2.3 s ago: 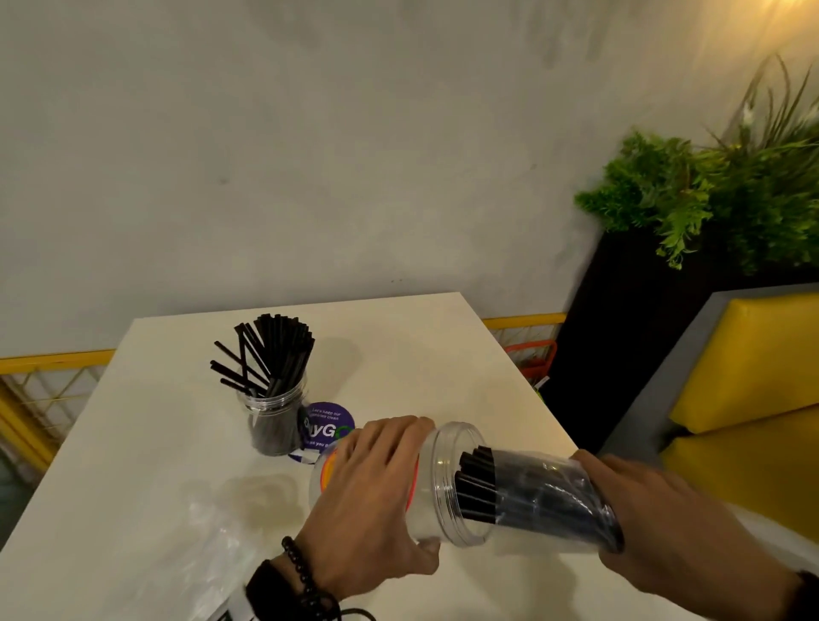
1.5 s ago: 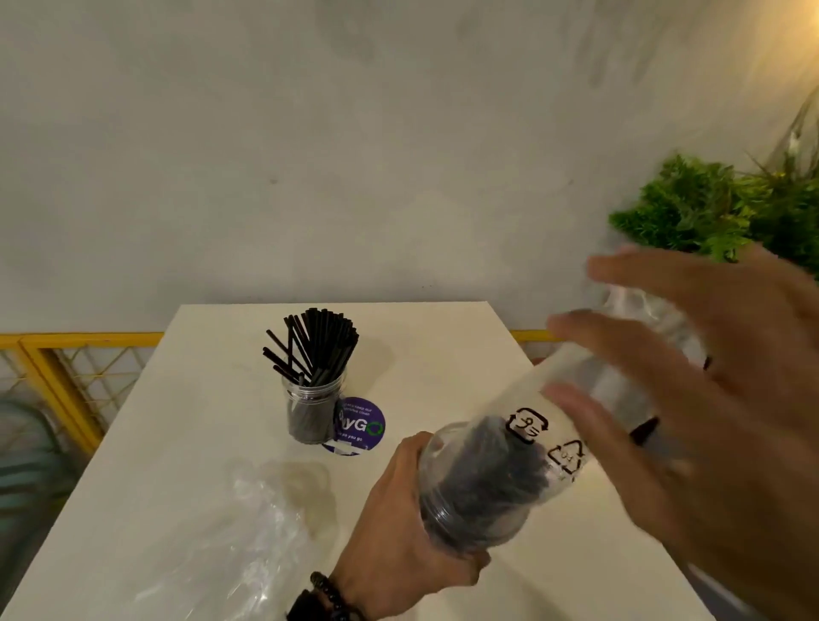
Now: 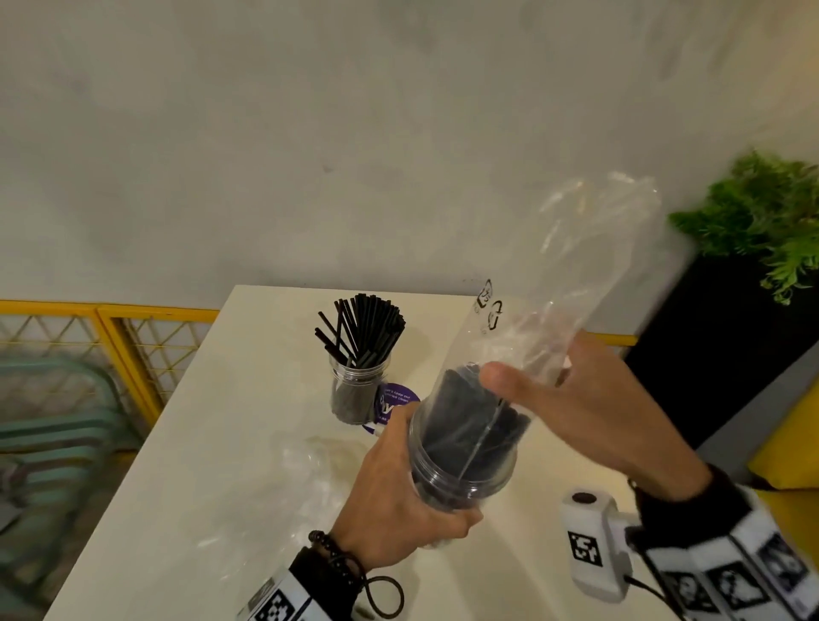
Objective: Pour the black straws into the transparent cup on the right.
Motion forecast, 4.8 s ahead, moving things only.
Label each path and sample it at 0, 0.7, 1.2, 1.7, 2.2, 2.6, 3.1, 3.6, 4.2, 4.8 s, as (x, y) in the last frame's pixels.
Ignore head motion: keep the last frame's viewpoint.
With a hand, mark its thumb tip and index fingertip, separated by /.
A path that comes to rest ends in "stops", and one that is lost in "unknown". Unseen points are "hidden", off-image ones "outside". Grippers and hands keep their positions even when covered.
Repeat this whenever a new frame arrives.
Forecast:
clear plastic cup with orange label: (454, 484) (445, 486) (369, 406) (418, 408) (488, 397) (467, 369) (472, 349) (459, 341) (464, 342) (465, 345)
bundle of thick black straws: (466, 442) (454, 448) (366, 367) (420, 371) (506, 363) (472, 338) (471, 329) (461, 320) (468, 317) (468, 323)
clear plastic bag with recycling marks: (535, 314) (610, 225) (534, 552) (427, 525) stops
left hand: (480, 515)/(446, 414) (477, 511)/(441, 409) (407, 419)/(357, 339) (438, 422)/(396, 336) (510, 444)/(479, 362) (466, 412)/(443, 354) (488, 386)/(450, 334) stops
right hand: (485, 376)/(495, 344) (607, 233)/(591, 267) (467, 492)/(476, 506) (462, 590)/(424, 539) (463, 424)/(501, 345) (444, 386)/(477, 325) (441, 324)/(448, 319) (448, 333)/(456, 320) (477, 304)/(475, 307) (466, 313)/(466, 318)

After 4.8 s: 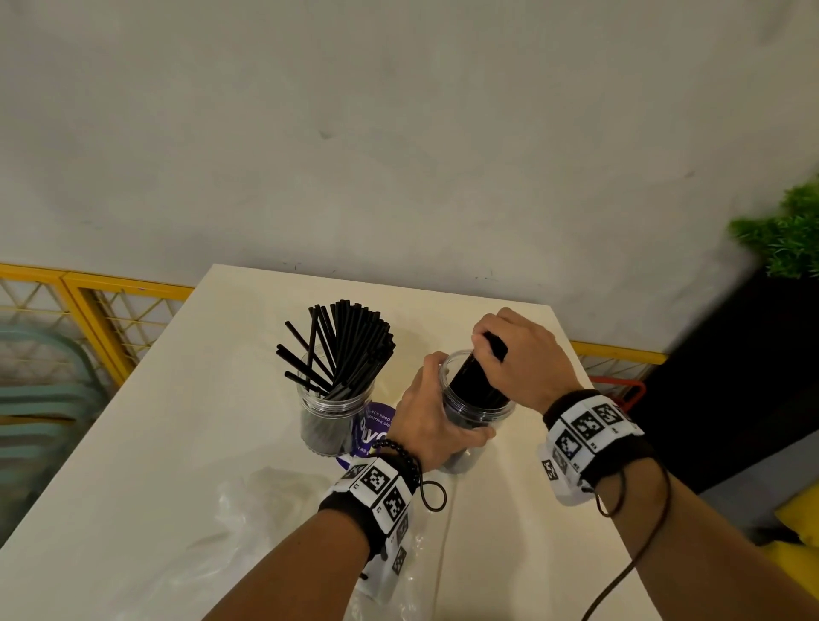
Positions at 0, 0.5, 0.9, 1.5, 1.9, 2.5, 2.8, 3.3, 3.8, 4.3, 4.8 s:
clear plastic cup with orange label: (468, 417) (468, 422) (464, 427) (441, 425) stops
bundle of thick black straws: (476, 387) (475, 398) (480, 419) (356, 377) stops
bundle of thin black straws: (338, 366) (338, 366) (338, 366) (319, 359) (324, 362) (346, 371) (344, 375) (333, 378) (340, 377) (339, 374) (330, 382)
left hand: (493, 433)/(453, 360) (493, 432)/(450, 355) (462, 439)/(449, 388) (334, 438)/(286, 348) (366, 416)/(333, 347) (359, 420)/(324, 343) stops
right hand: (476, 339)/(474, 343) (468, 341)/(464, 343) (512, 323)/(505, 319) (277, 387)/(359, 299) (292, 339)/(317, 298) (359, 288)/(362, 293) (340, 303)/(365, 319) (320, 338)/(326, 325) (332, 321)/(343, 332) (308, 318)/(331, 327) (306, 322)/(341, 354)

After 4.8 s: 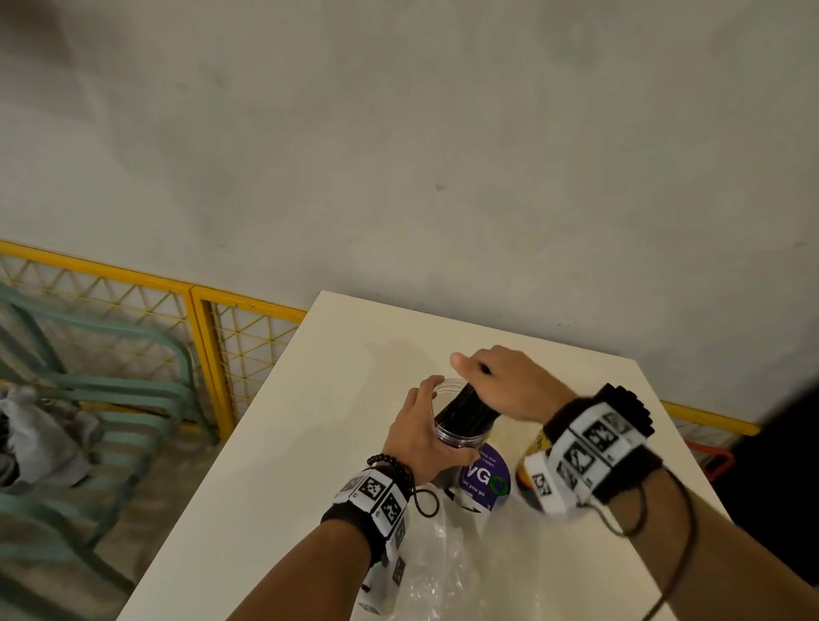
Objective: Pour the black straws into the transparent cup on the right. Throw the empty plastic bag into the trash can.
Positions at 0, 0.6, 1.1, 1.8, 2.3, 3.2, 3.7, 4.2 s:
clear plastic bag with recycling marks: (514, 579) (514, 579) (514, 579) (514, 579) (514, 579) (514, 579) outside outside
crumpled clear plastic bag: (438, 574) (438, 574) (438, 574) (438, 574) (438, 574) (438, 574) outside outside
left hand: (478, 452)/(443, 376) (478, 453)/(444, 375) (479, 453)/(443, 377) (478, 452)/(443, 376) (479, 452)/(443, 375) (461, 408)/(438, 373) outside/(429, 546) outside
right hand: (450, 358)/(472, 390) (460, 345)/(484, 358) (488, 358)/(489, 359) (435, 397)/(450, 367) (464, 358)/(472, 372) (530, 408)/(528, 427) outside outside

